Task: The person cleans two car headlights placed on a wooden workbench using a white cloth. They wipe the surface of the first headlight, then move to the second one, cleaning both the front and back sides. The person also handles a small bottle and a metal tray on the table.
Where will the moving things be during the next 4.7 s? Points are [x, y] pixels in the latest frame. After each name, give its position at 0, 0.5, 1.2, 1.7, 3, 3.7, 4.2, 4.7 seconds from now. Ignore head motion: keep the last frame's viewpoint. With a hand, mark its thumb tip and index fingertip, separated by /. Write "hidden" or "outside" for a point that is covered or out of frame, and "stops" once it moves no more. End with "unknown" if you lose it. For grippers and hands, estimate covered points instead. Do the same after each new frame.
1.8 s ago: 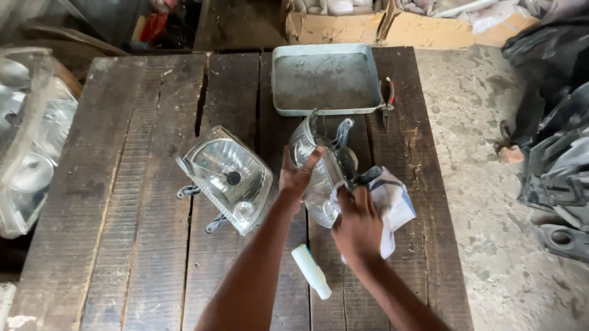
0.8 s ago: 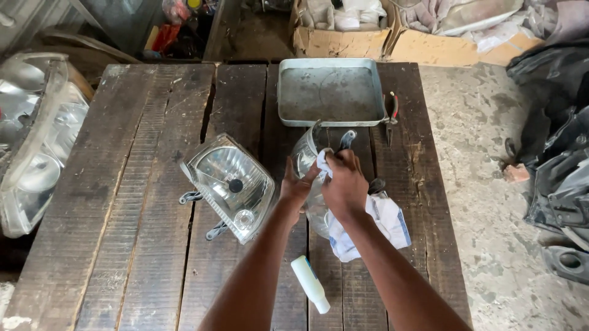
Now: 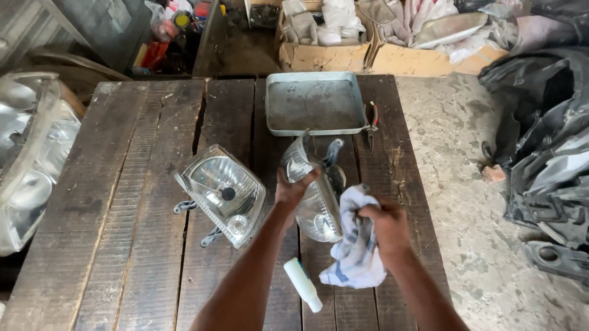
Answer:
clear car headlight: [315, 191] [313, 176] [309, 191] [315, 188] [319, 187] [317, 190] [318, 190] [321, 180]
white cloth with blue stripes: [357, 244] [371, 231] [373, 195] [364, 200] [366, 185] [353, 182] [345, 187] [348, 192]
left hand: [321, 170]/[280, 169] [353, 181]/[303, 132] [333, 208]/[332, 167] [280, 185]/[273, 182] [284, 184]/[289, 187] [285, 178]/[289, 185] [264, 148]/[278, 164] [279, 159]/[294, 172]
right hand: [354, 213]/[354, 204] [388, 216]/[386, 199] [393, 158]/[392, 157] [377, 156]/[379, 156] [327, 150]/[330, 143] [294, 177]/[290, 169] [293, 195]/[288, 187] [292, 213]/[286, 204]

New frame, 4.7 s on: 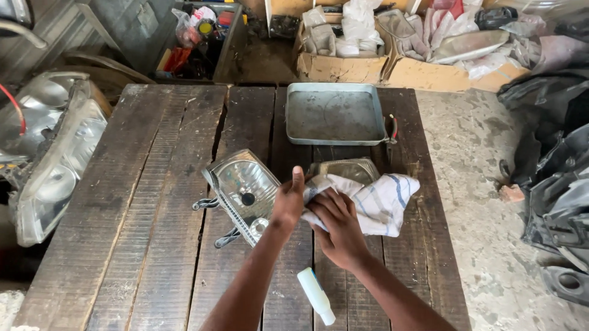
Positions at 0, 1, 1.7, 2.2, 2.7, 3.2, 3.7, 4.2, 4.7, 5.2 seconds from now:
white cloth with blue stripes: [370, 202] [374, 203] [379, 196] [387, 197] [394, 200] [398, 205] [406, 225] [370, 240] [393, 206] [404, 232]
left hand: [302, 165]/[314, 179] [314, 186]/[313, 173] [313, 210]/[312, 189] [311, 217]/[307, 195] [311, 215]/[310, 192] [310, 217]/[309, 192] [303, 217]/[303, 197] [303, 217]/[315, 197] [304, 215]/[306, 196] [299, 215]/[302, 195]
right hand: [312, 220]/[305, 211] [321, 193]/[315, 187] [325, 171]/[327, 162] [341, 172]/[345, 164] [359, 170]/[363, 161] [369, 166]/[377, 160] [390, 184]/[399, 189] [315, 233]/[329, 208] [360, 176]/[368, 164] [389, 190]/[394, 189]

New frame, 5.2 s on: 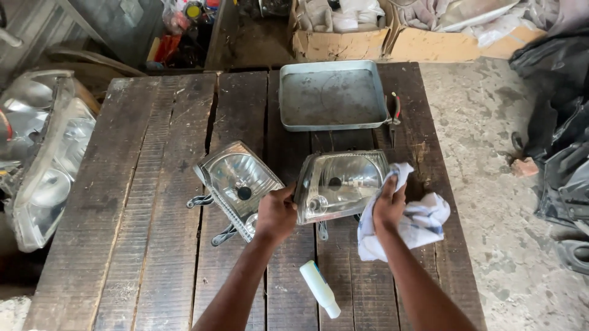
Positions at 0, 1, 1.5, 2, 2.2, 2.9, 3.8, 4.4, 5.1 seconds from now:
white cloth with blue stripes: [407, 219] [367, 227] [366, 207] [384, 243] [386, 237] [417, 213] [373, 208] [382, 211] [356, 242]
left hand: [294, 207]/[296, 186] [287, 205]/[296, 193] [297, 213]/[303, 194] [300, 224]/[303, 201] [305, 217]/[305, 189] [289, 223]/[298, 183] [293, 218]/[296, 186] stops
right hand: [390, 176]/[396, 173] [300, 217]/[299, 200] [322, 166]/[330, 153] [403, 197]/[403, 211] [419, 195]/[413, 207] [446, 167]/[440, 183] [321, 178]/[327, 160] [375, 175]/[387, 166] [372, 210]/[383, 214]

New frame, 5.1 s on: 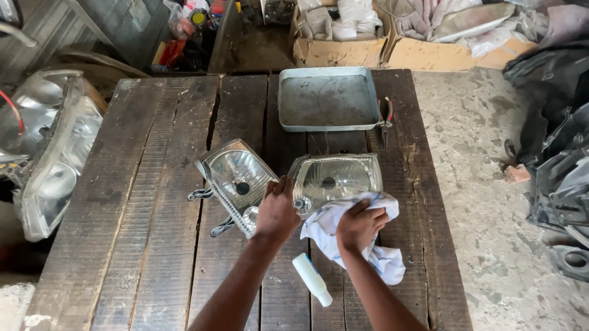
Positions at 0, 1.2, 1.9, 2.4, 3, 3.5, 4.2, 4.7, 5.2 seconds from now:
clear car headlight: [236, 185] [236, 185] [236, 185] [236, 185] [236, 185] [236, 185] [244, 185] stops
white cloth with blue stripes: [348, 234] [359, 238] [335, 253] [313, 253] [266, 254] [277, 254] [295, 241] [279, 236] [256, 238]
left hand: [292, 211]/[290, 182] [304, 195]/[294, 172] [322, 209]/[322, 213] [295, 196]/[306, 204] [257, 188]/[271, 199] [267, 209]/[261, 223] [210, 190]/[222, 209] [226, 215]/[226, 215] [208, 203]/[219, 209]
right hand: [364, 204]/[374, 208] [381, 210]/[378, 204] [350, 209]/[344, 210] [307, 213]/[310, 227] [286, 202]/[294, 177] [288, 219]/[280, 210] [307, 192]/[307, 194] [289, 183]/[294, 189] [258, 187]/[267, 193]

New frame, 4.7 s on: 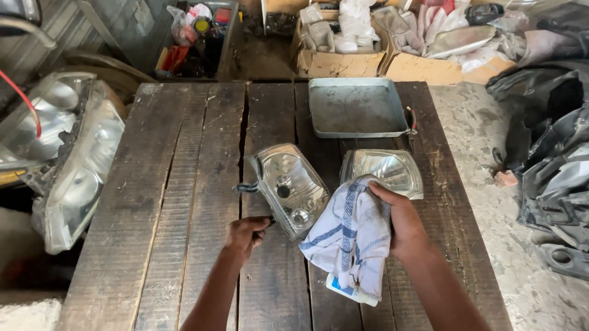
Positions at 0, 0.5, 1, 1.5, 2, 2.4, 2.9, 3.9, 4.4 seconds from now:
clear car headlight: [289, 189] [285, 191] [256, 205] [249, 191] [247, 196] [248, 195] [239, 221] [264, 170] [256, 186]
white cloth with blue stripes: [352, 237] [329, 239] [308, 233] [278, 221] [274, 208] [276, 201] [273, 196] [282, 223] [307, 219]
left hand: [269, 221]/[266, 221] [249, 209]/[257, 215] [226, 171]/[231, 183] [231, 163]/[237, 175] [243, 159]/[241, 171] [245, 163]/[241, 174] [220, 187]/[224, 187] [250, 218]/[254, 220] [245, 240]/[242, 237]
right hand: [363, 185]/[359, 192] [333, 190]/[333, 196] [312, 197]/[312, 196] [255, 218]/[260, 207] [260, 193]/[272, 194] [263, 190]/[273, 173] [269, 170]/[279, 164] [258, 212]/[275, 191] [309, 224]/[299, 205]

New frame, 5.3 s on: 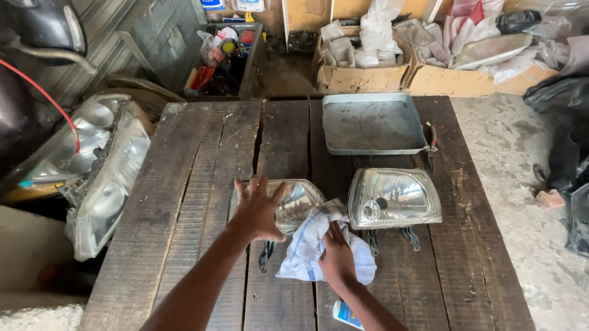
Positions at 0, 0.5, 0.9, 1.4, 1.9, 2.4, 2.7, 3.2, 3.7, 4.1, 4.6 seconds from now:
clear car headlight: [279, 206] [285, 204] [290, 211] stops
white cloth with blue stripes: [319, 246] [337, 274] [340, 280] [355, 276] [368, 274] [377, 275] [384, 272] [383, 275] [376, 276] [365, 277] [373, 279]
left hand: [284, 243]/[287, 181] [280, 242]/[272, 178] [277, 253]/[280, 185] [304, 209]/[284, 184] [367, 230]/[361, 220] [362, 236]/[351, 238] [371, 250]/[348, 251] [383, 245]/[391, 252] [359, 242]/[382, 244] [363, 255]/[367, 252] [361, 252]/[378, 250]
right hand: [327, 252]/[322, 224] [337, 260]/[326, 257] [346, 257]/[337, 268] [361, 242]/[371, 267] [374, 239]/[375, 241] [396, 233]/[370, 232] [388, 235]/[386, 247] [403, 242]/[398, 223] [395, 244]/[384, 244] [390, 235]/[381, 226] [401, 234]/[392, 217]

